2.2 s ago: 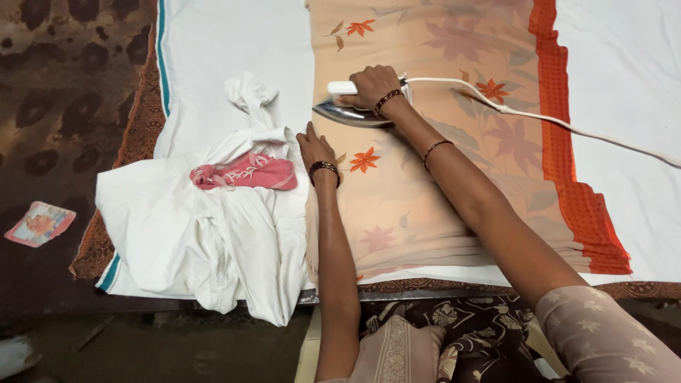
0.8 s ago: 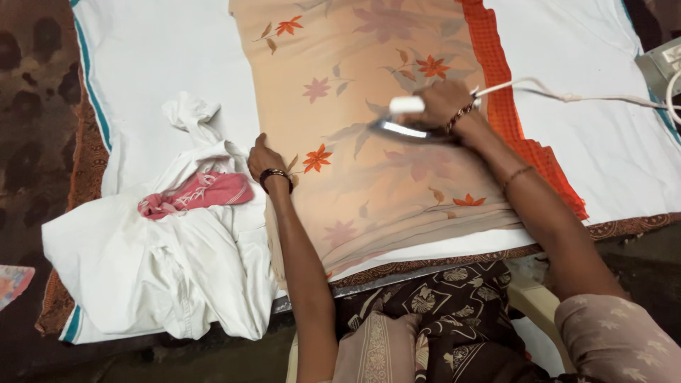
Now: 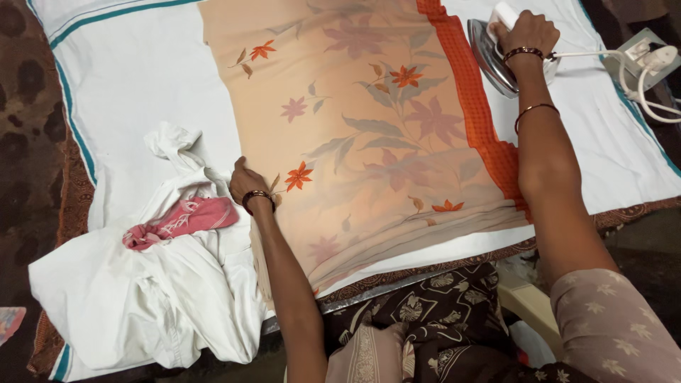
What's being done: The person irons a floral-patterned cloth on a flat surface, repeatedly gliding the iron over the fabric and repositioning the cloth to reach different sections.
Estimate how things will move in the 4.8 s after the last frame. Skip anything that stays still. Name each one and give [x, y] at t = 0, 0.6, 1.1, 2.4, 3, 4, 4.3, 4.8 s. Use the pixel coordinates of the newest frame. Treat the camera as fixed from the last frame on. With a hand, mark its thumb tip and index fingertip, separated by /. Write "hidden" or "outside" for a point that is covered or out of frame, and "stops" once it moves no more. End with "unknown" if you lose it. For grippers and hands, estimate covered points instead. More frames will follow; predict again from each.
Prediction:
white electric iron: [509, 51] [533, 82] [533, 82] [533, 82] [533, 82] [533, 82] [533, 82] [518, 74]
peach floral cloth with orange border: [367, 138] [366, 135] [364, 138] [379, 159] [384, 162] [373, 154] stops
left hand: [244, 168]/[242, 158] [235, 161]/[231, 166] [244, 164]/[236, 168] [260, 323]/[270, 301] [338, 248]/[328, 224] [497, 256]/[514, 240] [501, 250]/[517, 228] [310, 169]/[293, 151]
right hand: [490, 27]/[520, 29] [460, 86]/[472, 72] [465, 82]/[470, 79] [555, 217]/[550, 211] [566, 224]/[561, 216] [483, 113]/[479, 100] [498, 130]/[493, 117] [529, 89]/[525, 79]

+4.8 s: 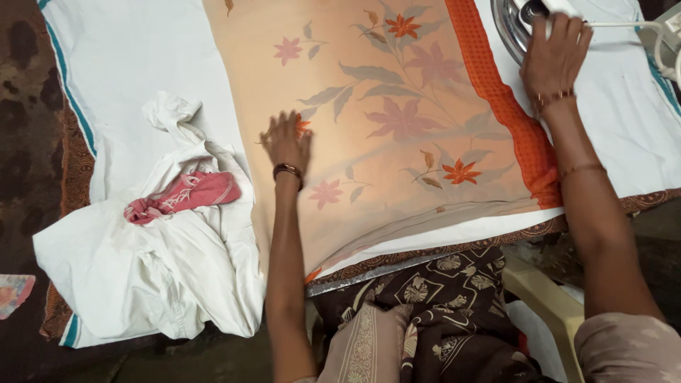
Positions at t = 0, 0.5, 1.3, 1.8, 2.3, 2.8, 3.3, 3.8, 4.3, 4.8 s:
white electric iron: [532, 27] [518, 25] [455, 29] [461, 88] [433, 53] [370, 74] [339, 109] [315, 122] [287, 119] [273, 126]
left hand: [310, 134]/[292, 114] [269, 128]/[248, 117] [256, 133]/[235, 122] [251, 135]/[235, 120] [245, 136]/[228, 122] [245, 137]/[226, 122] [244, 139]/[229, 121] [240, 136]/[228, 123] [223, 123]/[227, 125] [219, 125]/[224, 122]
right hand: [543, 48]/[539, 36] outside/[537, 5] [436, 18]/[459, 1] [451, 95]/[469, 71] [409, 54]/[432, 30] [349, 75]/[373, 55] [326, 115]/[341, 92] [298, 128]/[312, 107] [268, 121]/[285, 104] [256, 133]/[272, 112]

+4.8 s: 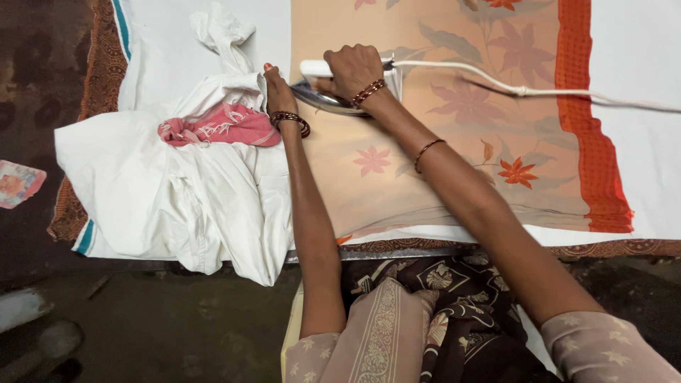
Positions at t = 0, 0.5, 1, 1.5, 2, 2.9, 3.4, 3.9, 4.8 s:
white electric iron: [343, 85] [345, 89] [362, 112] [476, 25] [443, 82] [518, 6] [421, 48] [413, 29] [346, 27]
left hand: [270, 68]/[272, 66] [269, 66]/[283, 69] [265, 68]/[278, 69] [279, 65]/[281, 65] [350, 85]/[334, 57] [346, 81]/[325, 55] [338, 77]/[317, 55] [335, 75]/[312, 55] [298, 65]/[267, 57]
right hand: [315, 88]/[337, 70] [319, 94]/[342, 76] [340, 114]/[354, 90] outside [419, 79]/[446, 64] outside [395, 42]/[419, 31] [387, 16]/[412, 10] [319, 27]/[341, 6]

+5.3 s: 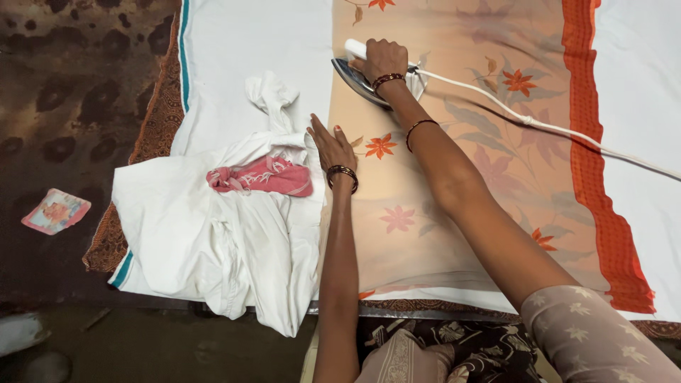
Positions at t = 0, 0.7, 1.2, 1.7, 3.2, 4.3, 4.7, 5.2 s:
white electric iron: [375, 74] [409, 83] [523, 93] [503, 165] [546, 96] [581, 119] [566, 186] [568, 121]
left hand: [338, 127]/[312, 114] [365, 139]/[345, 117] [364, 142]/[343, 119] [363, 140]/[341, 118] [363, 142]/[343, 120] [360, 140]/[346, 120] [359, 139]/[345, 119] [358, 138]/[339, 118]
right hand: [349, 65]/[373, 59] [384, 70]/[406, 64] [502, 73]/[527, 73] [480, 157]/[506, 148] [524, 79]/[551, 77] [559, 107]/[590, 97] [548, 185]/[568, 168] [544, 109]/[576, 104]

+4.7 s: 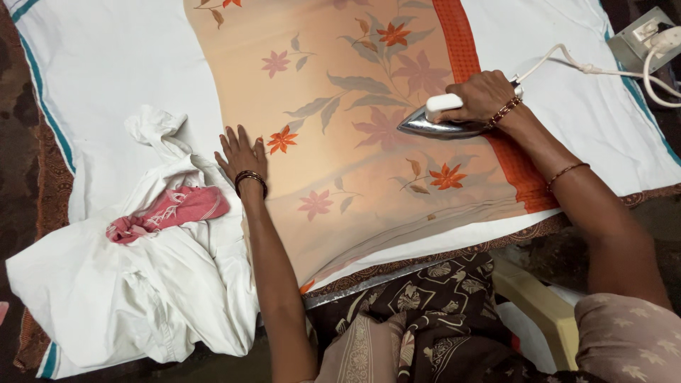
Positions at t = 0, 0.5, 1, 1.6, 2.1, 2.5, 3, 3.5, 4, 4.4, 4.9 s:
white electric iron: [455, 115] [438, 55] [361, 124] [325, 143] [297, 132] [272, 127] [260, 107] [251, 79] [362, 61] [503, 39] [521, 43]
left hand: [259, 141]/[238, 126] [257, 140]/[233, 128] [254, 140]/[230, 130] [244, 135]/[227, 129] [219, 136]/[212, 129] [210, 143]/[206, 132] [241, 135]/[215, 125] [263, 143]/[240, 128] [259, 143]/[233, 130] [251, 143]/[226, 132] [238, 139]/[224, 140]
right hand: [438, 120]/[453, 98] [412, 52]/[438, 36] [343, 130]/[354, 107] [308, 150]/[320, 127] [277, 141]/[291, 123] [248, 134]/[264, 117] [239, 116]/[256, 95] [225, 75]/[241, 63] [335, 50]/[357, 39] [482, 16]/[511, 15] [464, 52]/[473, 46]

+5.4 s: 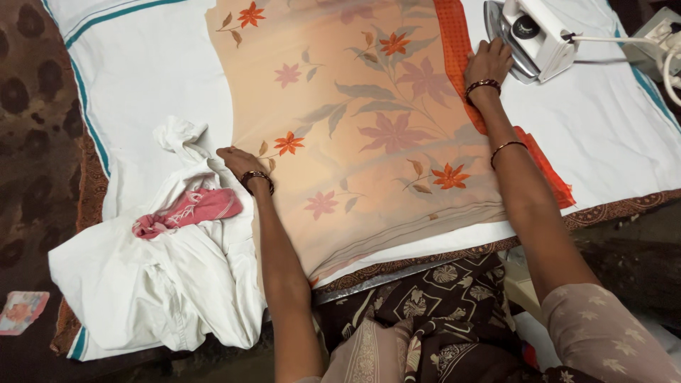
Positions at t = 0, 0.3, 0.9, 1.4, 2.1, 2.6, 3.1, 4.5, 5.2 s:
white electric iron: [532, 37] [532, 37] [532, 37] [532, 37] [532, 37] [532, 37] [532, 37] [528, 52] [438, 103]
peach floral cloth with orange border: [368, 133] [369, 133] [370, 138] [391, 146] [383, 158] [380, 147] [375, 141] [371, 136] [371, 136]
left hand: [233, 149]/[233, 151] [243, 143]/[225, 142] [241, 143]/[237, 145] [241, 239]/[256, 230] [283, 307]/[279, 298] [473, 220]/[476, 185] [524, 224]/[534, 201] [414, 158]/[417, 133] [270, 156]/[248, 145]
right hand: [470, 53]/[482, 50] [471, 57]/[480, 55] [491, 59]/[493, 48] [555, 144]/[545, 139] [602, 216]/[588, 213] [497, 97]/[494, 94] [494, 60]/[499, 59] [528, 25]/[542, 20] [426, 93]/[444, 80]

